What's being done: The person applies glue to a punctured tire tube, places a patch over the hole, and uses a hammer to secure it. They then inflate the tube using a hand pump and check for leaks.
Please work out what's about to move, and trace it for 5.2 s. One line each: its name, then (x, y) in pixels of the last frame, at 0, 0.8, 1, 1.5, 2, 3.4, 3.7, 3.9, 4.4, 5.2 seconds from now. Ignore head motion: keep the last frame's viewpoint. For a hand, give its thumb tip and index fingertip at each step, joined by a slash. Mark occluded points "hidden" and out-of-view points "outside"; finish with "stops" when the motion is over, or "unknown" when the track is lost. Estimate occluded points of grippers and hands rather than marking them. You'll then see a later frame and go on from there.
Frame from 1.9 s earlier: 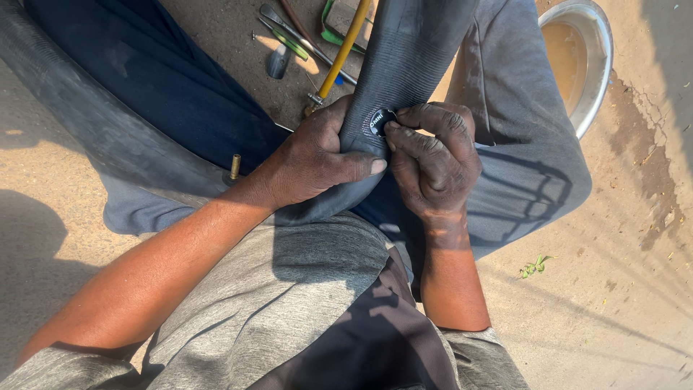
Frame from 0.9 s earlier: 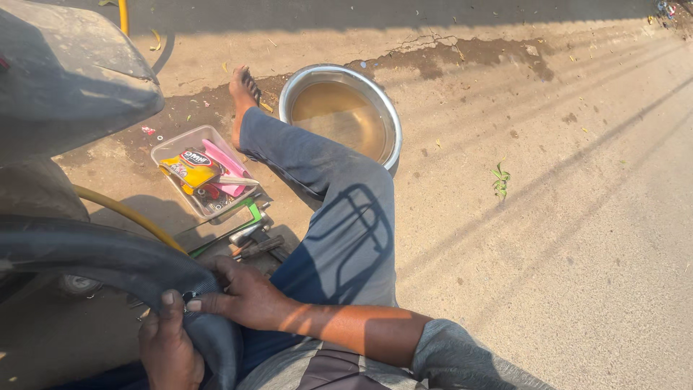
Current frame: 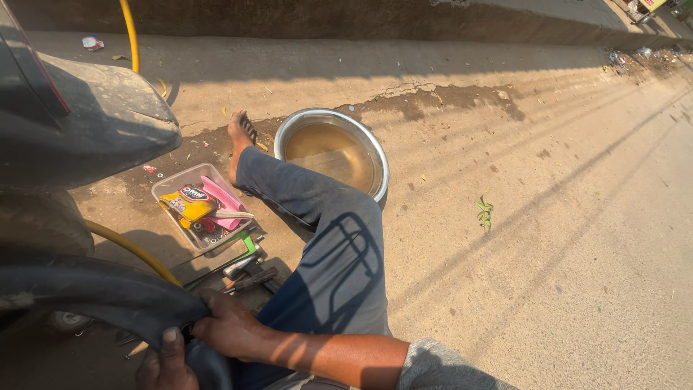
black rubber inner tube: (157, 309) (154, 323) (150, 326) (179, 308) (200, 299) (189, 300) (191, 294) (194, 291) (194, 300) (203, 286)
flat wooden block: hidden hidden hidden hidden hidden (247, 277) (227, 265) (231, 265) (132, 350) (142, 319)
left hand: (168, 333)/(172, 319) (146, 344)/(172, 330) (142, 342)/(161, 340) (159, 340)/(182, 320) (149, 340)/(198, 331) (161, 346)/(174, 332) (151, 346)/(138, 349) (182, 329)/(158, 340) outside (159, 322)/(179, 309)
right hand: (193, 327)/(187, 310) (182, 343)/(162, 323) (173, 340)/(178, 314) (184, 349)/(186, 306) (212, 322)/(201, 301) (229, 273)/(237, 251) (239, 265)/(234, 251) (247, 254)/(242, 246) (213, 281)/(211, 278) (180, 300)/(164, 310)

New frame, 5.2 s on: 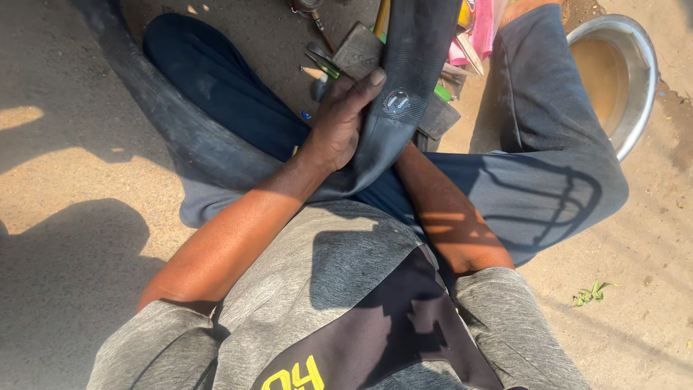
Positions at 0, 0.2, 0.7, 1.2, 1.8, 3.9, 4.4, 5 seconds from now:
black rubber inner tube: (403, 87) (392, 90) (329, 78) (355, 82) (386, 94) (392, 91) (395, 92) (391, 97)
flat wooden block: (368, 60) (353, 65) (286, 58) (314, 64) (348, 69) (423, 140) (422, 155) (420, 163)
metal rod tool with red-brown handle: hidden hidden hidden hidden (595, 7) hidden (451, 129) (548, 159)
left hand: (378, 77)/(390, 84) (388, 98)/(392, 86) (326, 82)/(317, 82) (344, 82)/(350, 83) (379, 119)/(377, 107) (369, 124)/(381, 106) (330, 85)/(346, 57) (303, 94)/(375, 65)
right hand: (370, 76)/(353, 68) (380, 77)/(367, 64) (445, 72)/(451, 81) (422, 37)/(437, 19) (614, 57)/(616, 51) outside (518, 132)/(528, 128) outside

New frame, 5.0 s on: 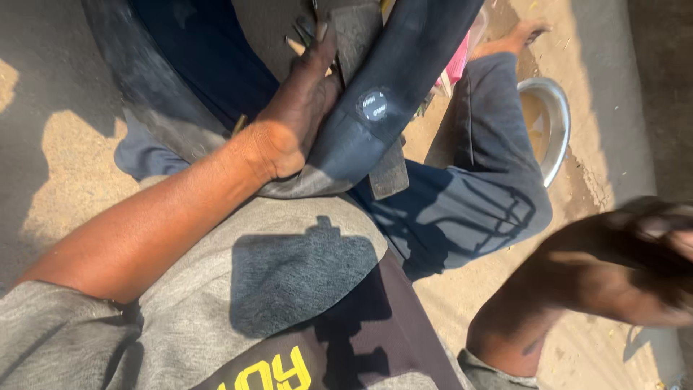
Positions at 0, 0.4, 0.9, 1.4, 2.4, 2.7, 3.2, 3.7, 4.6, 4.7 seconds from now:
black rubber inner tube: (384, 89) (387, 90) (375, 98) (370, 100) (371, 85) (376, 81) (343, 74) (350, 73) (326, 31) (331, 30)
flat wooden block: (387, 168) (384, 172) (378, 181) (381, 172) (380, 144) (362, 151) (379, 138) stops
metal rod tool with red-brown handle: (529, 170) (652, 218) (483, 142) (516, 139) (582, 135) (407, 103) (391, 99) hidden hidden hidden
left hand: (322, 41)/(383, 49) (308, 55)/(364, 37) (316, 53)/(339, 41) (325, 50)/(404, 83) (344, 60)/(381, 61) (353, 50)/(379, 81) (217, 196)/(208, 105) (220, 189)/(233, 137) (193, 36)/(209, 5) (221, 93)/(235, 61)
right hand: (636, 201)/(634, 206) (560, 193)/(565, 172) (523, 177)/(534, 175) (678, 284)/(637, 257) (494, 183)/(491, 180) (401, 150)/(389, 150) (417, 94)/(439, 60) (302, 96)/(301, 74) (296, 56)/(297, 47) (295, 50)/(297, 40)

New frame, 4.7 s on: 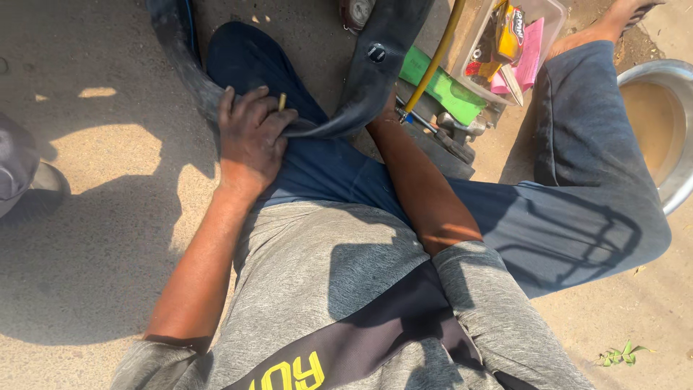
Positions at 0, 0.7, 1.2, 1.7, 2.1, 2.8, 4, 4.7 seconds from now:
black rubber inner tube: (374, 65) (372, 45) (327, 115) (300, 85) stops
left hand: (288, 135)/(295, 109) (263, 104)/(297, 143) (279, 102)/(325, 134) (347, 103)/(347, 102) (354, 107)/(352, 106) (355, 104)/(350, 108) (358, 105)/(355, 102) (357, 100)/(356, 95)
right hand: (354, 80)/(356, 71) (338, 53)/(338, 54) (350, 69)/(358, 53) (452, 61)/(452, 66) (386, 67)/(386, 68) (412, 98)/(417, 67) (396, 82)/(395, 72) (409, 58)/(414, 49)

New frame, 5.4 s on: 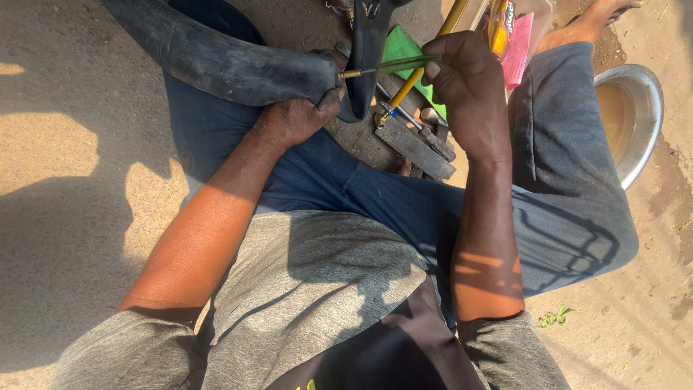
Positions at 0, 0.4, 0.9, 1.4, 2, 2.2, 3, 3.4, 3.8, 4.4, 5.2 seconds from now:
black rubber inner tube: (271, 76) (269, 73) (270, 72) (270, 72) (267, 73) (268, 73) (264, 77) (252, 61) (396, 119) (418, 176) (420, 183)
slim green valve tool: (403, 64) (399, 67) (399, 77) (396, 71) (393, 77) (401, 72) (368, 79) stops
yellow air hose with metal nozzle: (448, 24) (448, 24) (448, 24) (448, 24) (448, 24) (448, 24) (437, 40) (492, 47) (616, 108) (613, 138) outside
left hand: (338, 94)/(331, 90) (338, 93)/(334, 84) (335, 94)/(330, 90) (340, 95)/(331, 98) (335, 94)/(325, 90) (337, 93)/(333, 86) (349, 154)/(327, 128) (325, 95)/(319, 59) (370, 140)/(367, 115) (357, 172)/(365, 153) (358, 192)/(354, 164)
right hand: (422, 59)/(427, 52) (425, 56)/(433, 70) (419, 51)/(428, 70) (412, 55)/(422, 63) (415, 54)/(412, 85) (400, 79)/(406, 78) (388, 111)/(390, 99) (381, 150)/(385, 151) (359, 125)/(352, 109) (361, 135)/(357, 113) (338, 166)/(335, 131)

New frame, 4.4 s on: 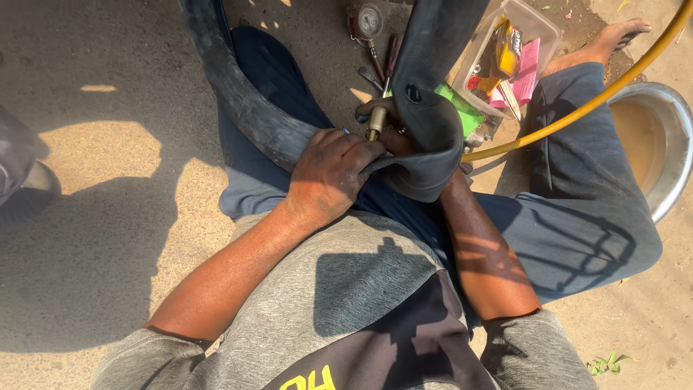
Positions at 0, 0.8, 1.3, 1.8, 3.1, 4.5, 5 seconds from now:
black rubber inner tube: (428, 168) (430, 175) (435, 178) (417, 185) (480, 98) (442, 163) (446, 161)
yellow air hose with metal nozzle: (590, 106) (660, 25) (679, 49) outside (638, 9) (355, 160) (609, 4)
left hand: (372, 166)/(379, 146) (373, 184)/(370, 157) (370, 215)/(382, 153) outside (487, 179)/(445, 42) (385, 239)/(350, 197) (377, 239)/(347, 204)
right hand: (376, 132)/(373, 112) (357, 165)/(355, 136) (434, 94)/(437, 77) (510, 76)/outside (449, 187)/(445, 175) (345, 180)/(330, 144) (350, 188)/(339, 155)

